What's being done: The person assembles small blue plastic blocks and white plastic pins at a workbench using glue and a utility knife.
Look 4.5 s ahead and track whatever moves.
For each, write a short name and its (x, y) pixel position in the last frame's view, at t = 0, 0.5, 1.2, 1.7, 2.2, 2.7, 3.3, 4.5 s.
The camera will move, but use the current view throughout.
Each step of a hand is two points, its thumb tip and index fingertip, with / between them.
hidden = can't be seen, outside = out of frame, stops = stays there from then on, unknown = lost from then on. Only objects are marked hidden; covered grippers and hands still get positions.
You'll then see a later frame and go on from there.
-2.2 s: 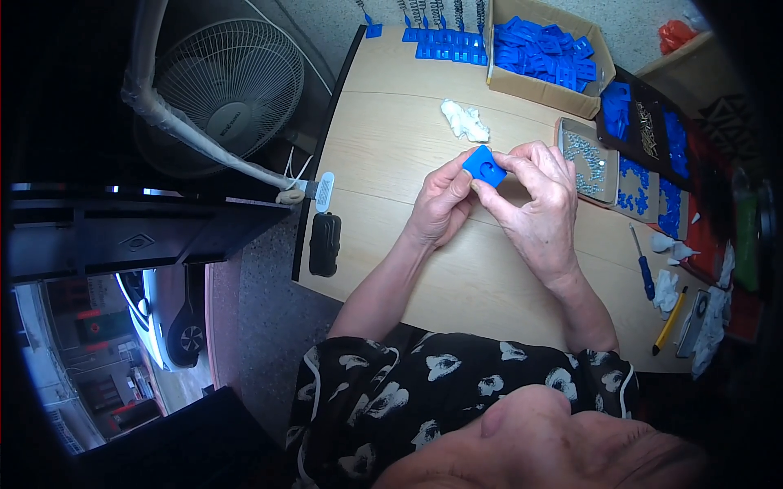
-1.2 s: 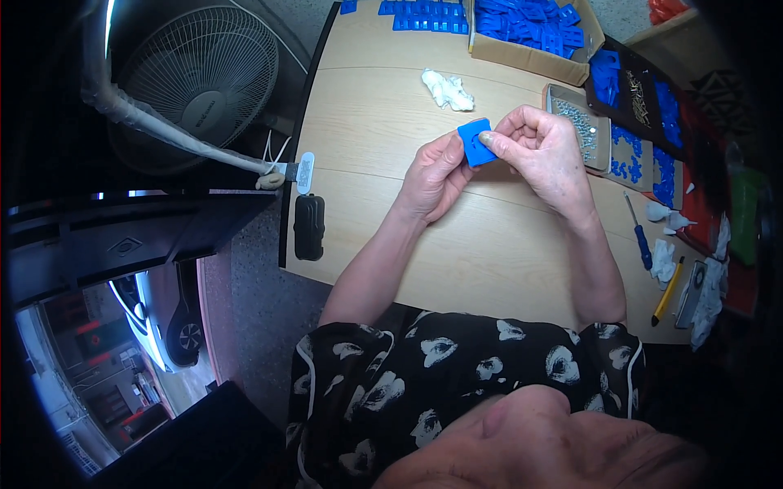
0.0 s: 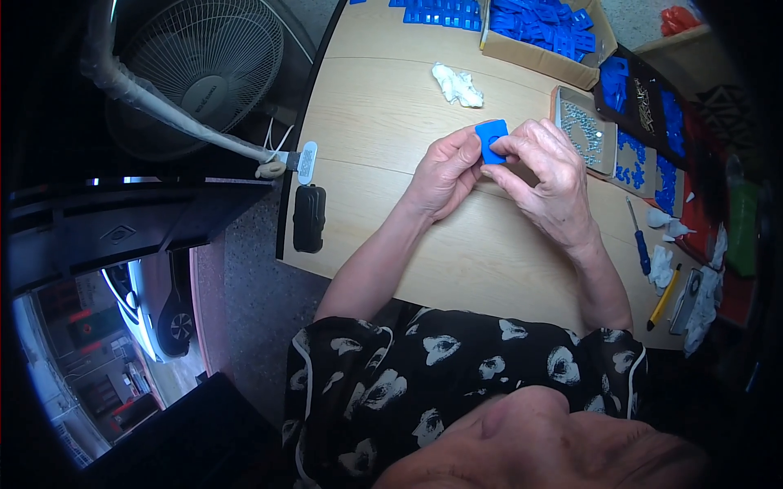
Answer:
blue plastic block: (492, 141) (493, 145) (500, 150) (504, 122) (509, 113) (512, 101) stops
left hand: (470, 134)/(498, 127) (470, 135)/(500, 134) (476, 140)/(501, 131) (483, 112)/(492, 105) (494, 112)/(492, 97) (499, 97)/(494, 86) stops
right hand: (495, 171)/(505, 152) (497, 171)/(505, 152) (522, 145)/(517, 144) (519, 122)/(516, 125) (524, 116)/(521, 112) (529, 104)/(527, 101) stops

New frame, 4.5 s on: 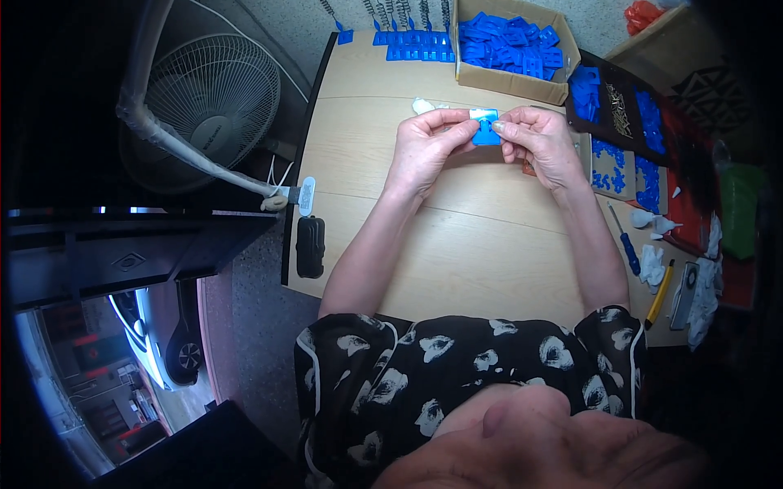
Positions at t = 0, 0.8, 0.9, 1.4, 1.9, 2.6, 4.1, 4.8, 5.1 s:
blue plastic block: (485, 127) (489, 135) (495, 140) (531, 180) (540, 206) (541, 217) stops
left hand: (473, 124)/(470, 117) (479, 133)/(476, 126) (484, 137)/(480, 129) (518, 180)/(518, 167) (530, 212)/(528, 192) (531, 220)/(530, 208) (532, 218)/(530, 209) (534, 208)/(534, 209) (536, 210)/(533, 210)
right hand: (498, 125)/(496, 126) (501, 135)/(501, 134) (505, 140)/(505, 139) (541, 180)/(541, 177) (550, 213)/(551, 206) (550, 222)/(551, 216) (557, 213)/(552, 215) stops

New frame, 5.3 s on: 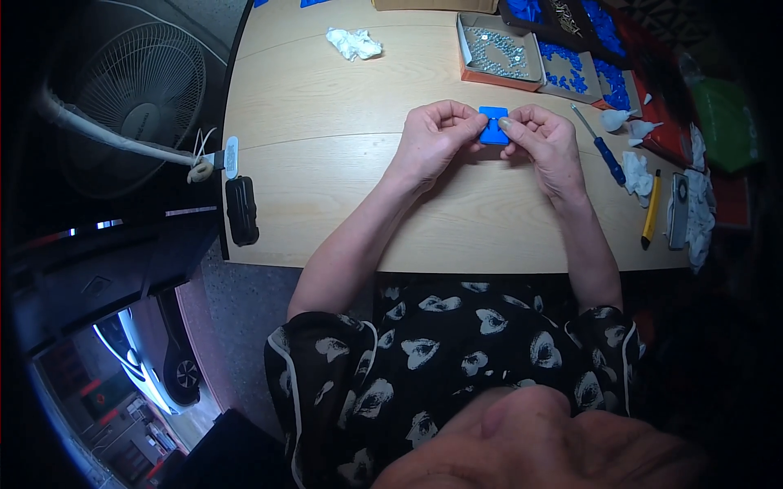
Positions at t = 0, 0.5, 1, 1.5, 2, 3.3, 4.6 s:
blue plastic block: (493, 125) (499, 126) (502, 132) (489, 123) (471, 110) (390, 101) (379, 87)
yellow utility knife: (651, 210) (651, 210) (651, 210) (651, 210) (651, 210) (592, 155) (530, 187)
left hand: (484, 118)/(482, 122) (485, 125)/(480, 122) (491, 145)/(498, 120) (473, 129)/(479, 115) (455, 107)/(462, 94) (397, 95)/(399, 91) (499, 143)/(498, 143)
right hand: (505, 121)/(503, 122) (509, 130)/(511, 125) (508, 149)/(526, 137) (496, 146)/(507, 139) (490, 134)/(498, 126) (603, 161)/(593, 145) (543, 190)/(530, 171)

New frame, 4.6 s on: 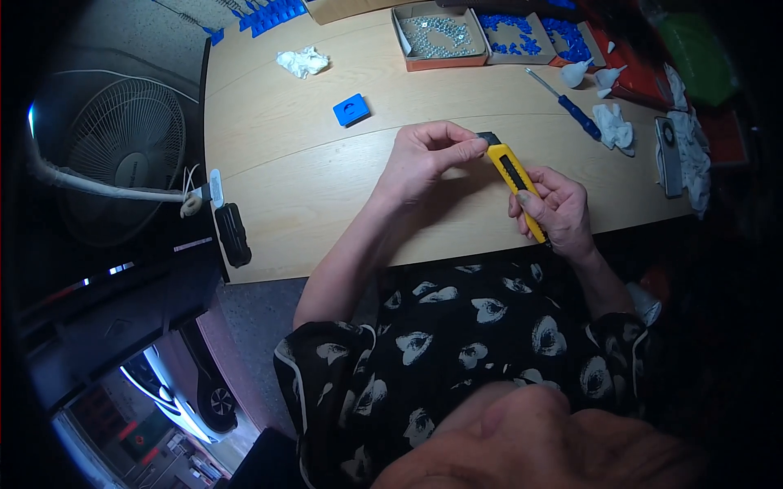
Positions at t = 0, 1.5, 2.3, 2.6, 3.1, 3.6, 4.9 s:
blue plastic block: (351, 110) (357, 116) (334, 90) (334, 98) (338, 103) (348, 107) (370, 119)
yellow utility knife: (517, 186) (509, 170) (412, 66) (408, 74) (404, 78) (415, 86) (432, 104)
left hand: (477, 146)/(478, 146) (367, 119)/(352, 112) (346, 89)/(359, 79) (349, 95)/(359, 85) (355, 100)/(362, 90) (363, 106)/(370, 96) (381, 120)/(388, 108)
right hand: (530, 187)/(516, 169) (509, 174)/(498, 161) (414, 76)/(404, 53) (409, 85)/(400, 63) (408, 89)/(399, 69) (418, 97)/(409, 78) (439, 113)/(428, 91)

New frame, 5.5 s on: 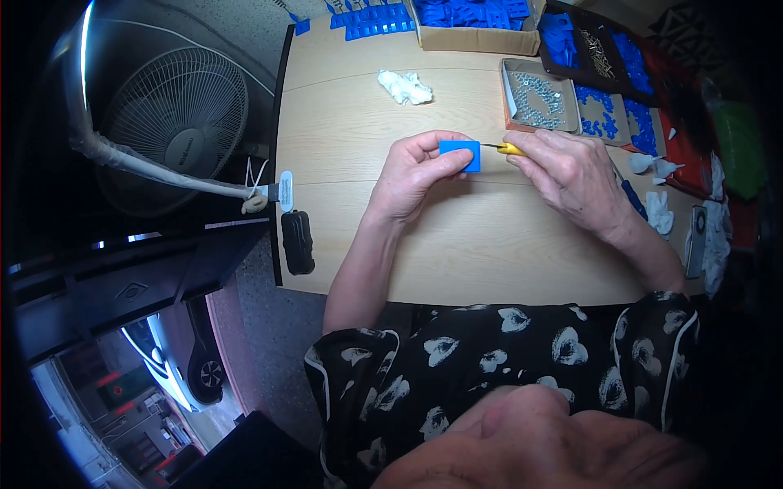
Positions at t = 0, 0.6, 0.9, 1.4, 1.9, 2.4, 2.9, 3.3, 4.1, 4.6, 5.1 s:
blue plastic block: (460, 155) (461, 153) (462, 155) (431, 132) (418, 123) (426, 125) (427, 128) (427, 129) (426, 127) (433, 132) (435, 133)
yellow utility knife: (514, 150) (512, 166) (523, 182) (501, 129) (472, 109) (474, 109) (473, 122) (474, 132) (514, 137) (490, 120) (488, 120)
left hand: (466, 154)/(468, 143) (467, 151)/(467, 141) (469, 153)/(465, 138) (435, 133)/(435, 109) (417, 121)/(419, 109) (425, 125)/(428, 112) (424, 125)/(430, 114) (425, 125)/(429, 115) (425, 126)/(425, 108) (433, 130)/(436, 116) (435, 131)/(440, 119)
right hand: (521, 161)/(515, 139) (519, 177)/(513, 156) (522, 194)/(514, 175) (491, 137)/(490, 123) (465, 119)/(466, 106) (469, 120)/(470, 106) (470, 130)/(478, 118) (471, 144)/(478, 131) (501, 148)/(510, 142) (482, 130)/(489, 118) (482, 130)/(491, 120)

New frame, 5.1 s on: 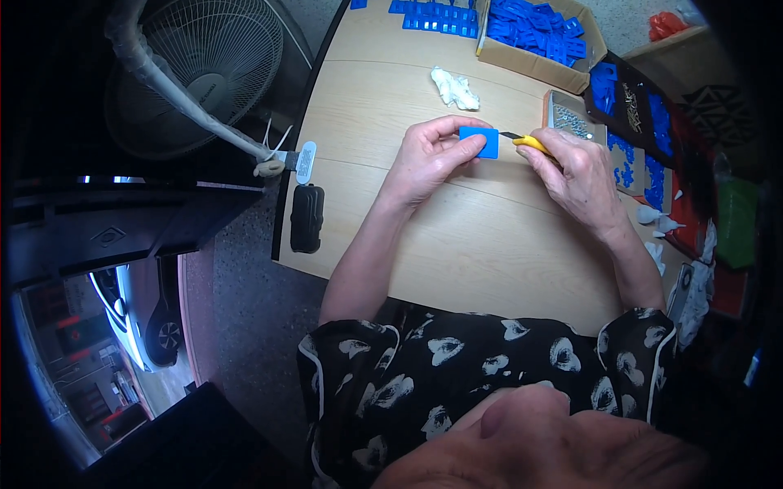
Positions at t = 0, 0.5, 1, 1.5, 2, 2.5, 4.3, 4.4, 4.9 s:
yellow utility knife: (533, 144) (528, 159) (533, 154) (536, 151) (530, 172) (535, 158) (537, 165) (537, 168) (539, 160)
left hand: (482, 140)/(486, 130) (481, 139)/(485, 128) (484, 142)/(487, 132) (487, 146)/(490, 136) stops
right hand: (527, 152)/(535, 144) (525, 168)/(537, 163) (529, 162)/(541, 156) (530, 160)/(539, 154) (528, 177)/(541, 174) (532, 166)/(543, 162) (533, 171)/(545, 171) (531, 174)/(544, 174) (533, 165)/(543, 162)

